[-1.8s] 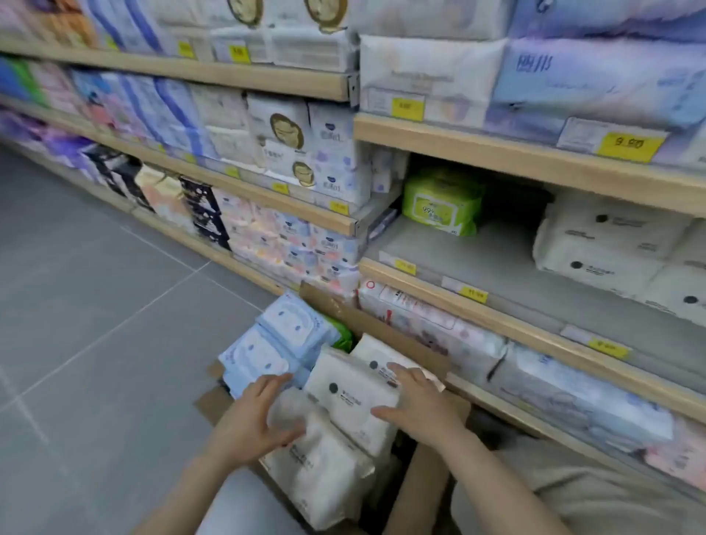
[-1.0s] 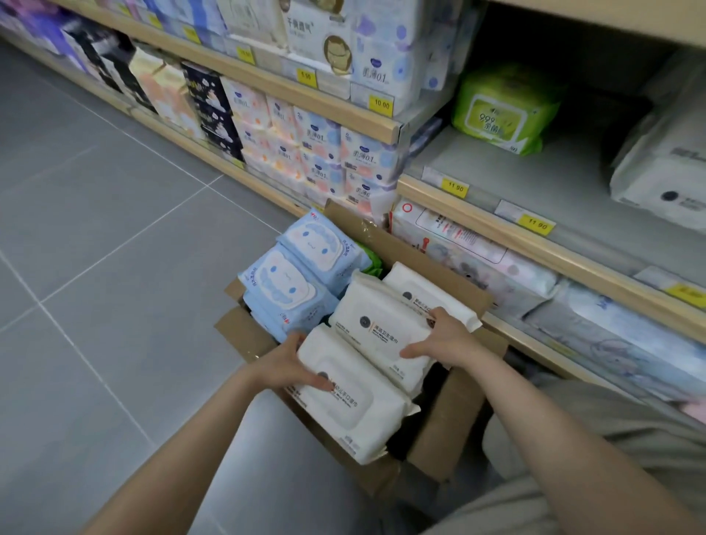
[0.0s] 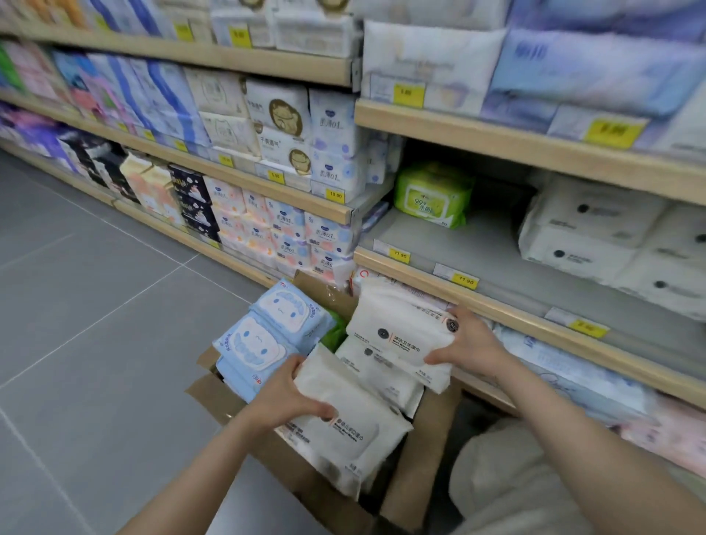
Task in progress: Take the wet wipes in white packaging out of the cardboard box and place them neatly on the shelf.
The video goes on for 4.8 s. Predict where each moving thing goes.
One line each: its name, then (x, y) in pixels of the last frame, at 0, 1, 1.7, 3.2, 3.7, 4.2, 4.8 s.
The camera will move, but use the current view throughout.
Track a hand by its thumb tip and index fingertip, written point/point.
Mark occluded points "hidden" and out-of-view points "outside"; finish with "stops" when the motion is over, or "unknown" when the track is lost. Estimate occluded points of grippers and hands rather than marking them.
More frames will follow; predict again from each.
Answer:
white wet wipes pack: (403, 331) (598, 285) (632, 293) (694, 304) stops
white wet wipes pack: (344, 421) (486, 296) (507, 301) (574, 267) (549, 272) (546, 273) (561, 265)
left hand: (336, 413)/(317, 370) (480, 301)/(453, 247) (497, 305)/(479, 249) (561, 284)/(537, 225) (534, 282)/(515, 237) (535, 304)/(580, 266) (545, 292)/(595, 259)
right hand: (422, 361)/(441, 314) (613, 298)/(627, 256) (628, 333)/(601, 269) (592, 288)/(625, 258) (568, 288)/(587, 262) (665, 339)/(657, 319) (656, 336)/(648, 339)

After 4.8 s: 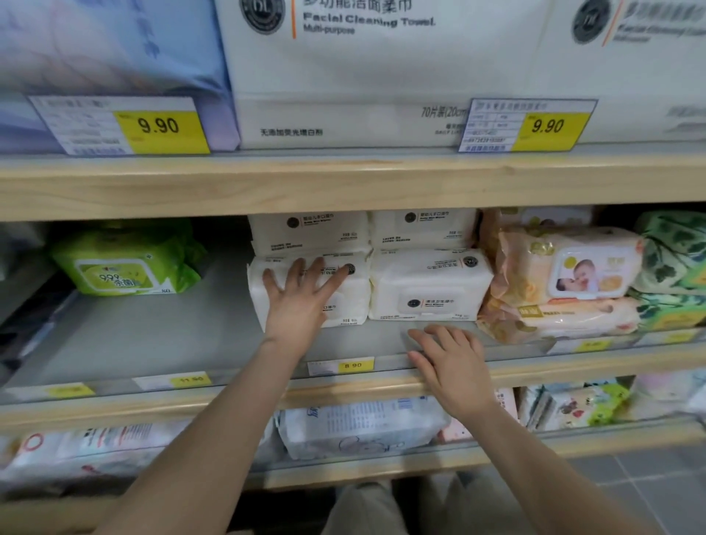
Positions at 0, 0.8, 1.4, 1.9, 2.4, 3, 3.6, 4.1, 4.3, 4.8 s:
white wet wipes pack: outside outside outside outside outside outside outside outside outside (106, 410)
white wet wipes pack: hidden outside outside outside outside outside outside outside (167, 476) (243, 313)
left hand: (307, 331)/(335, 273) (66, 520)/(51, 474) outside outside outside unknown
right hand: (414, 344)/(414, 340) (188, 429)/(199, 385) outside outside outside outside outside outside/(60, 523) outside/(162, 402) (269, 360)/(255, 278)

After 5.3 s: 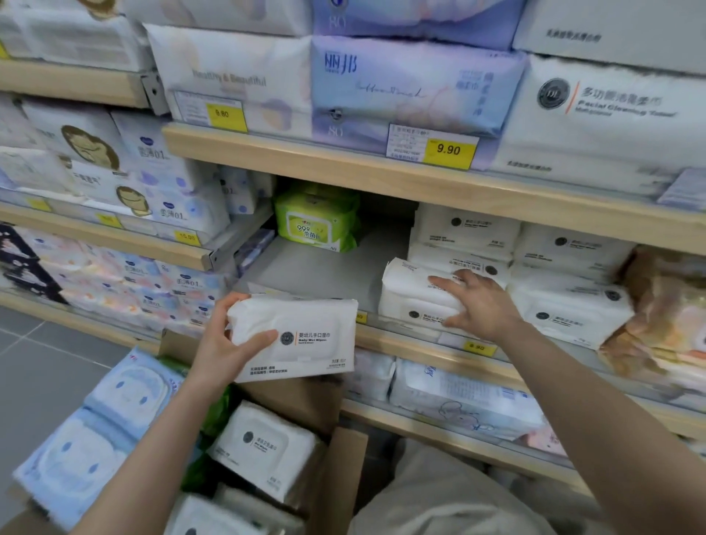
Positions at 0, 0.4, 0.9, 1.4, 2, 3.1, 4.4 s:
white wet wipes pack: (293, 338) (326, 337) (441, 376) (572, 341) (580, 319) (577, 320) (591, 328)
white wet wipes pack: (432, 299) (443, 301) (465, 297) (465, 297) (458, 302) (438, 302) (438, 307)
left hand: (275, 336)/(251, 298) (310, 333)/(286, 295) (420, 368)/(406, 305) (494, 344)/(491, 288) (475, 339)/(487, 295) (496, 329)/(505, 309) (480, 323)/(490, 288)
right hand: (442, 318)/(434, 272) (444, 325)/(444, 268) (431, 388)/(410, 305) (568, 371)/(569, 288) (575, 346)/(588, 275) (580, 352)/(582, 281) (566, 337)/(562, 289)

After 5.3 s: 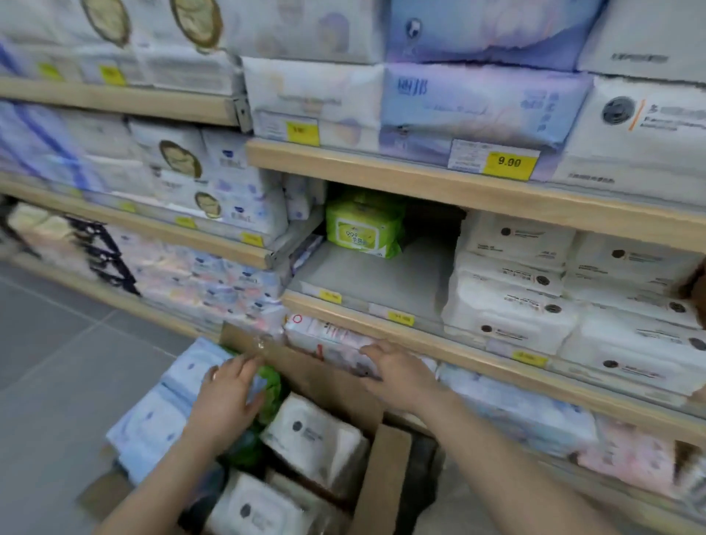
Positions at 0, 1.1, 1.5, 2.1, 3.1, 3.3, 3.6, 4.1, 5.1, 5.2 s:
white wet wipes pack: (314, 441) (305, 427) (285, 414) (172, 460) (114, 461) (114, 459) (113, 457) (181, 390) (379, 311) (379, 311)
white wet wipes pack: (256, 510) (256, 510) (256, 510) (256, 510) (254, 533) (252, 534) (252, 526) (320, 399) (528, 257) (527, 255)
left hand: (263, 395)/(258, 375) (229, 431)/(213, 395) (237, 416)/(229, 383) (153, 472)/(137, 418) (69, 486)/(49, 465) (68, 485)/(47, 463) (73, 479)/(54, 455) (153, 395)/(131, 374) (358, 309)/(344, 286) (356, 307)/(344, 284)
right hand: (360, 375)/(358, 344) (312, 464)/(308, 401) (312, 462)/(289, 387) (233, 504)/(200, 424) outside/(282, 487) outside/(292, 487) outside/(284, 474) (327, 422)/(323, 356) (538, 302)/(536, 249) (539, 309)/(523, 251)

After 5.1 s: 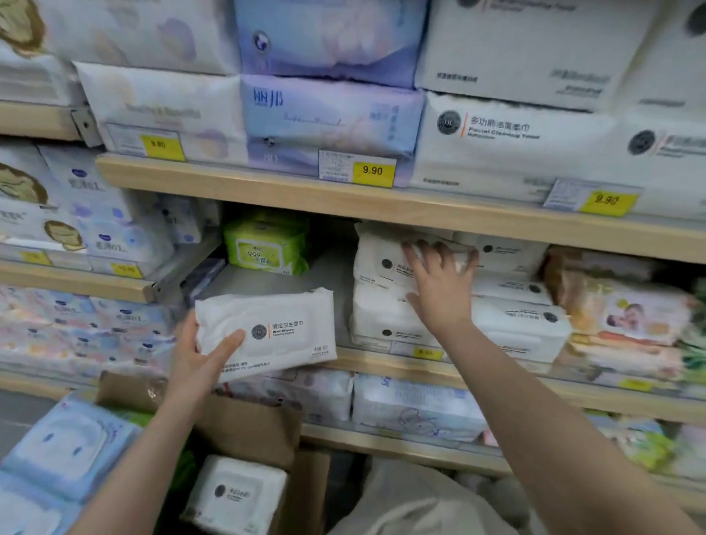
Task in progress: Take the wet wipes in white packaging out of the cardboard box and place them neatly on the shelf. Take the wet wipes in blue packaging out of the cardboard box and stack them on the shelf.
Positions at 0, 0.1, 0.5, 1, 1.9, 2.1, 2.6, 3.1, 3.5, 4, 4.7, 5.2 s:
white wet wipes pack: (267, 332) (267, 333) (272, 332) (306, 341) (477, 306) (504, 288) (507, 285) (502, 275) stops
left hand: (245, 333)/(226, 311) (244, 332)/(225, 308) (253, 328)/(229, 300) (290, 342)/(254, 308) (393, 319)/(395, 294) (408, 340)/(422, 301) (418, 347)/(420, 304) (417, 350)/(418, 306) (419, 349)/(418, 306) (427, 345)/(417, 309) (309, 363)/(309, 342) (34, 526)/(13, 499)
right hand: (423, 300)/(414, 251) (425, 306)/(404, 255) (434, 287)/(396, 245) (349, 357)/(348, 295) (502, 360)/(497, 277) (536, 329)/(523, 258) (511, 325)/(500, 274) (516, 316)/(509, 280) (524, 316)/(522, 293) (524, 311)/(538, 293) (399, 321)/(400, 301) (197, 416)/(199, 391)

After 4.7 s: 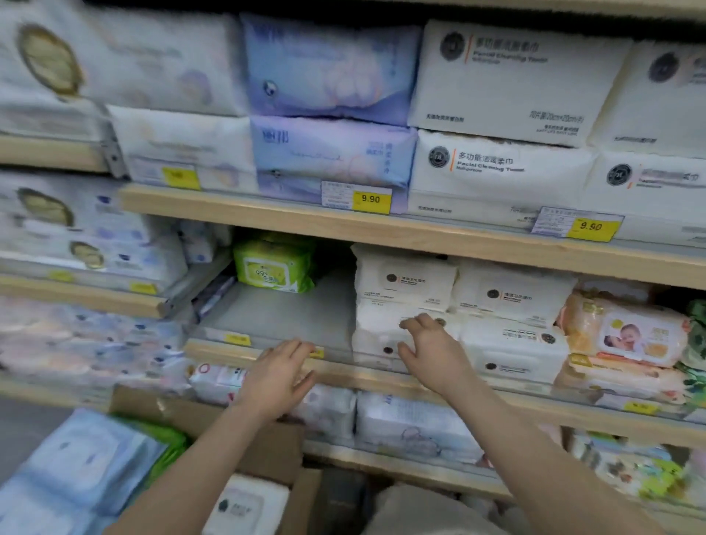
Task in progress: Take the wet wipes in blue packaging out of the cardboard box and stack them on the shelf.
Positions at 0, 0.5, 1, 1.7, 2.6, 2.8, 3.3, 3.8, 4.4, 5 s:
blue wet wipes pack: (94, 454) (94, 454) (94, 454) (94, 445) (168, 348) (220, 297) (263, 302) (284, 290) (211, 276) (211, 276)
blue wet wipes pack: (39, 513) (39, 513) (39, 513) outside (105, 407) (152, 376) (198, 368) (205, 372) (231, 349) (274, 303)
left hand: (313, 377)/(314, 357) (51, 528)/(32, 502) outside/(21, 511) outside/(24, 506) (130, 433)/(94, 375) (177, 399)/(143, 343) (215, 388)/(185, 340) (222, 390)/(194, 342) (250, 369)/(216, 314) (267, 334)/(232, 273)
right hand: (401, 338)/(402, 319) (206, 426)/(209, 402) (74, 491)/(73, 448) (110, 483)/(111, 416) (213, 383)/(206, 334) (268, 333)/(254, 288) (295, 329)/(292, 293) (327, 311)/(299, 277) (242, 335)/(245, 310) (280, 323)/(268, 273)

